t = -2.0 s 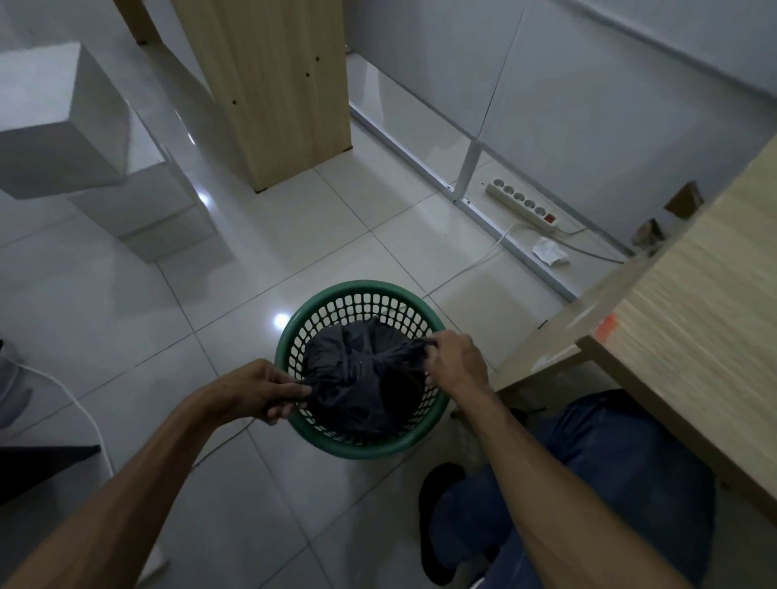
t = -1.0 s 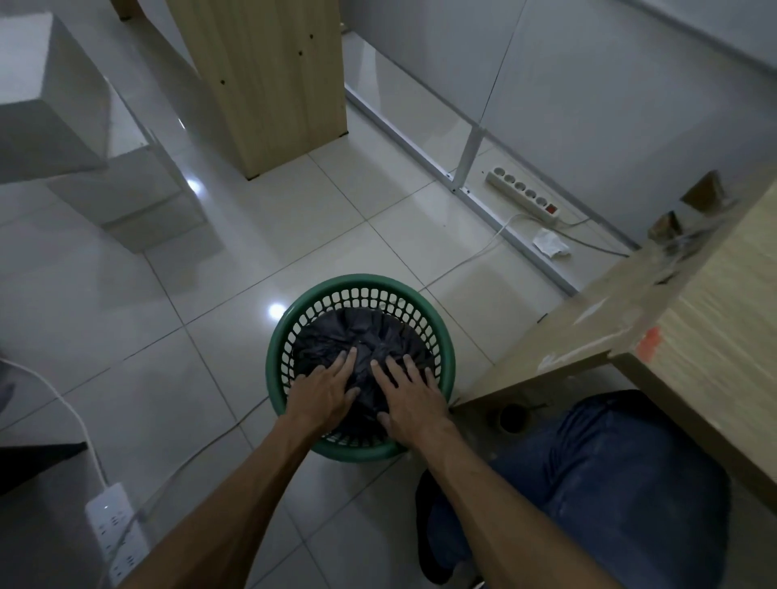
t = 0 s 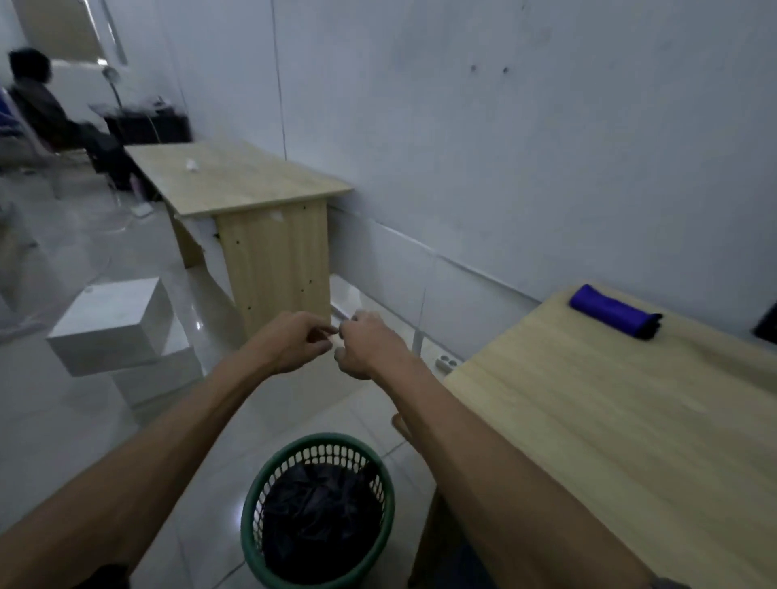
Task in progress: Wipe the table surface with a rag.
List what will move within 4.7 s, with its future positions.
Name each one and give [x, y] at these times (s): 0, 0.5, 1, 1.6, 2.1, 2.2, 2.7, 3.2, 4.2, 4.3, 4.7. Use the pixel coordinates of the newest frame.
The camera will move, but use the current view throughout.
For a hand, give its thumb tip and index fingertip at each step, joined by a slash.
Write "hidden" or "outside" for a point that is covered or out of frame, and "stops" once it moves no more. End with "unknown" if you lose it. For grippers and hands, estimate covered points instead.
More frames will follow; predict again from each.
purple and gray rag: [614, 312] [614, 312] [614, 312] [614, 312] [614, 312] [614, 312] [614, 312] [607, 315] outside outside outside
left hand: [326, 344]/[336, 333] [560, 302]/[568, 287] outside outside outside outside outside [642, 333]/[644, 332] outside outside outside
right hand: [341, 341]/[347, 330] [604, 307]/[616, 286] outside outside outside outside outside outside outside outside outside

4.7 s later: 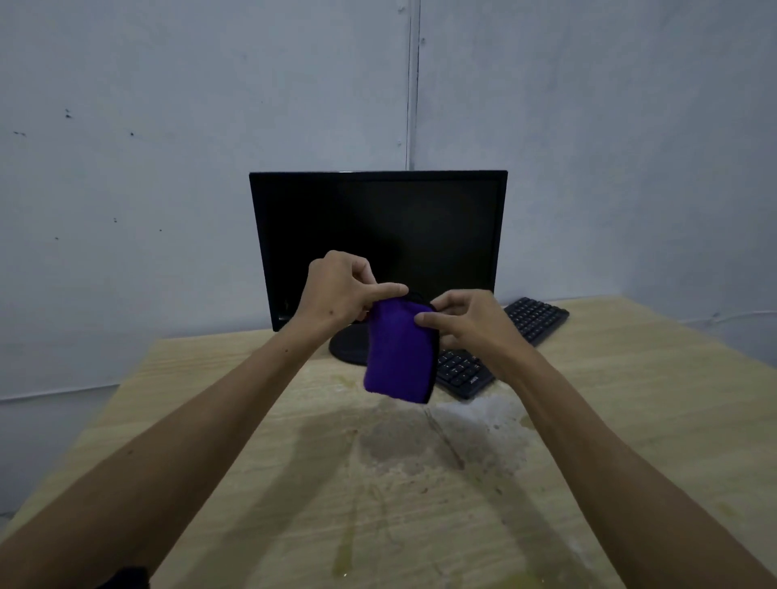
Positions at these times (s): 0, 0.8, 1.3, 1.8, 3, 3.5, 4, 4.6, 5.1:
purple and gray rag: [402, 349] [400, 327] [387, 301] [393, 305] [354, 329] [419, 349] [359, 386] [305, 377] [306, 377]
left hand: [402, 285]/[376, 294] [378, 244]/[367, 263] [377, 228]/[385, 229] [384, 220]/[390, 221] [342, 264]/[362, 303] [367, 295]/[373, 321] [229, 367]/[236, 376] [159, 390]/[157, 371] [180, 389]/[178, 377]
right hand: [419, 318]/[423, 314] [426, 255]/[431, 266] [396, 249]/[399, 244] [406, 263]/[410, 250] [351, 340]/[353, 289] [426, 334]/[419, 322] [341, 377]/[349, 356] [287, 377]/[288, 352] [298, 384]/[290, 357]

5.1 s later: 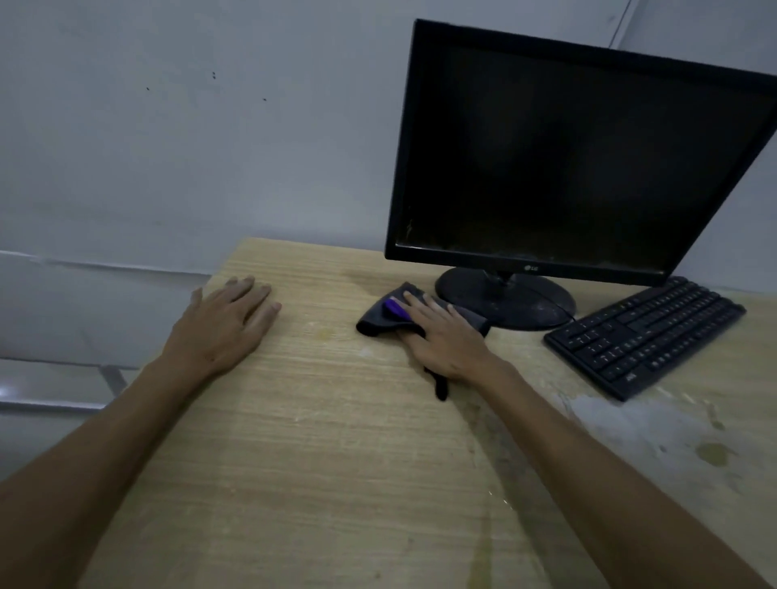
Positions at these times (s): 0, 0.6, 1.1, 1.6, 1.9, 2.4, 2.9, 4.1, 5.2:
purple and gray rag: [421, 324] [460, 341] [373, 296] [383, 288] [350, 341] [329, 297] [363, 297] [274, 298] [275, 372]
left hand: [274, 304]/[269, 287] [322, 307]/[326, 292] [296, 272]/[304, 279] [271, 249]/[298, 272] [256, 243]/[293, 267] [231, 238]/[269, 262] [233, 248]/[254, 273] [207, 302]/[218, 280] [214, 302]/[222, 297]
right hand: [405, 329]/[397, 293] [428, 345]/[431, 305] [341, 293]/[346, 270] [355, 287]/[361, 267] [326, 354]/[307, 333] [284, 298]/[298, 267] [326, 294]/[341, 264] [230, 308]/[241, 271] [228, 399]/[226, 338]

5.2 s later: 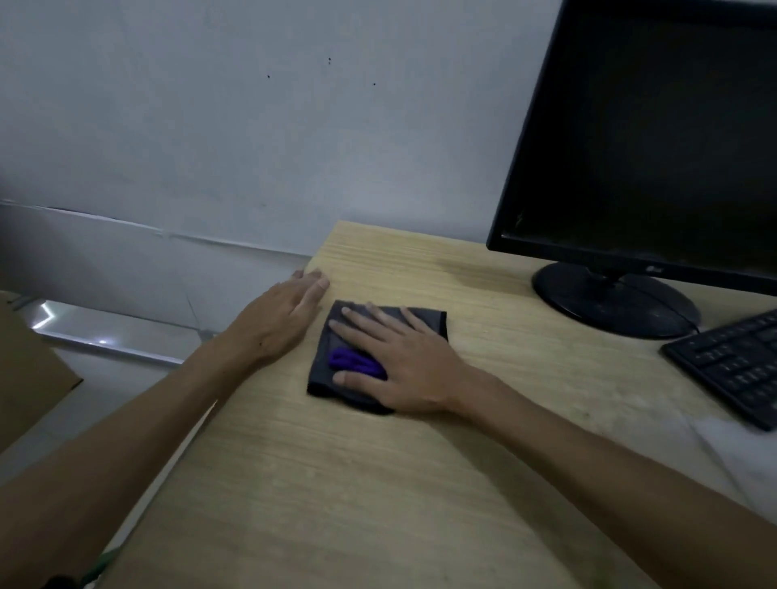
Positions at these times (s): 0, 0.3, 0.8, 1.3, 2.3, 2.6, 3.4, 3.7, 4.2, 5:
purple and gray rag: [379, 353] [431, 321] [452, 301] [484, 343] [483, 329] [484, 350] [396, 334] [347, 388] [391, 427] [491, 583]
left hand: [324, 281]/[325, 277] [366, 296]/[372, 277] [503, 305]/[490, 275] [536, 365]/[538, 323] [534, 337]/[526, 300] [538, 361]/[532, 317] [470, 322]/[447, 284] [434, 379]/[413, 324] [477, 420]/[446, 343] outside/[547, 462]
right hand: [339, 375]/[334, 317] [389, 331]/[400, 280] [560, 337]/[558, 307] [601, 329]/[600, 306] [608, 333]/[597, 306] [607, 334]/[597, 307] [609, 335]/[598, 307] [600, 335]/[597, 308] [586, 343]/[579, 339] [663, 445]/[631, 428]

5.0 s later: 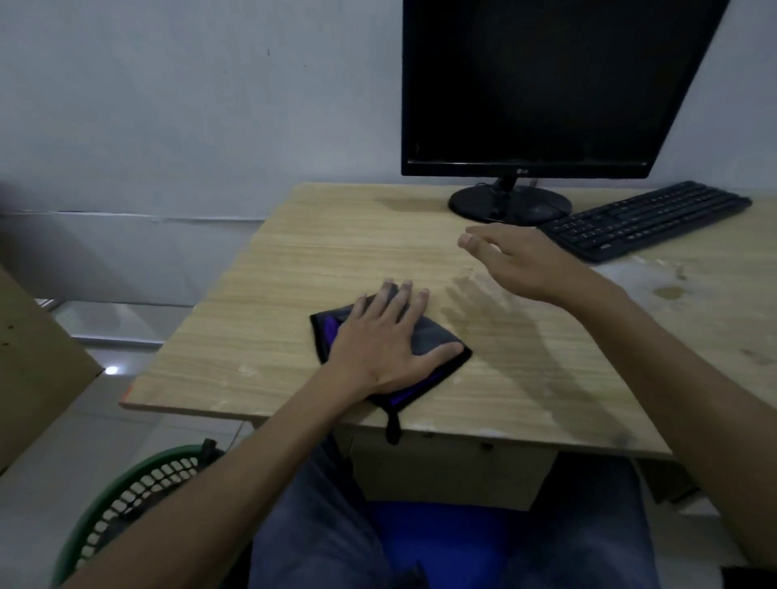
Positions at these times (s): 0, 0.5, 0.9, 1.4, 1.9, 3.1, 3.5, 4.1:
purple and gray rag: [388, 351] [381, 350] [440, 350] [496, 349] [472, 251] [466, 295] [540, 315] [545, 376]
left hand: [456, 345]/[426, 285] [443, 362]/[419, 284] [505, 368]/[491, 290] [421, 256]/[429, 237] [391, 253]/[394, 245] [404, 250]/[405, 240] [434, 250]/[431, 251] [525, 264]/[527, 263]
right hand: [466, 236]/[470, 249] [534, 230]/[521, 240] [518, 260]/[509, 254] [440, 355]/[444, 304] [436, 249]/[449, 220] [440, 304]/[429, 271] [505, 314]/[495, 281] [507, 372]/[500, 332]

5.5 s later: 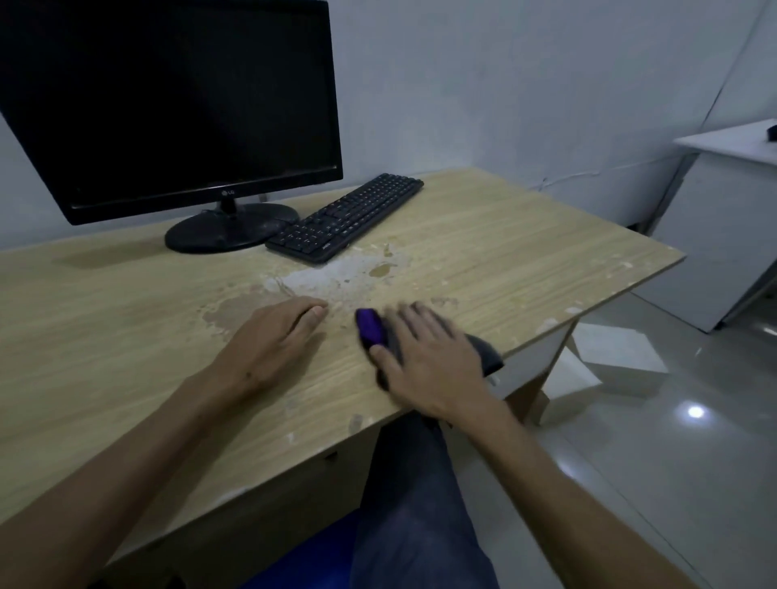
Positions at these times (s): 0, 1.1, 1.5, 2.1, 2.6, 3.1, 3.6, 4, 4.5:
purple and gray rag: [422, 352] [305, 372] [371, 290] [279, 301] [296, 291] [391, 270] [398, 252] [382, 263] [425, 220]
left hand: [320, 308]/[329, 306] [269, 258]/[287, 278] [261, 263]/[271, 284] [228, 231]/[250, 254] [234, 243]/[247, 257] [295, 238]/[304, 244] [323, 242]/[336, 230] [334, 242]/[339, 230] [347, 240]/[348, 222]
right hand: [375, 343]/[388, 303] [263, 376]/[271, 332] [338, 284]/[341, 262] [234, 295]/[237, 276] [260, 290]/[258, 272] [361, 268]/[361, 243] [381, 250]/[378, 242] [354, 262]/[356, 263] [406, 212]/[402, 208]

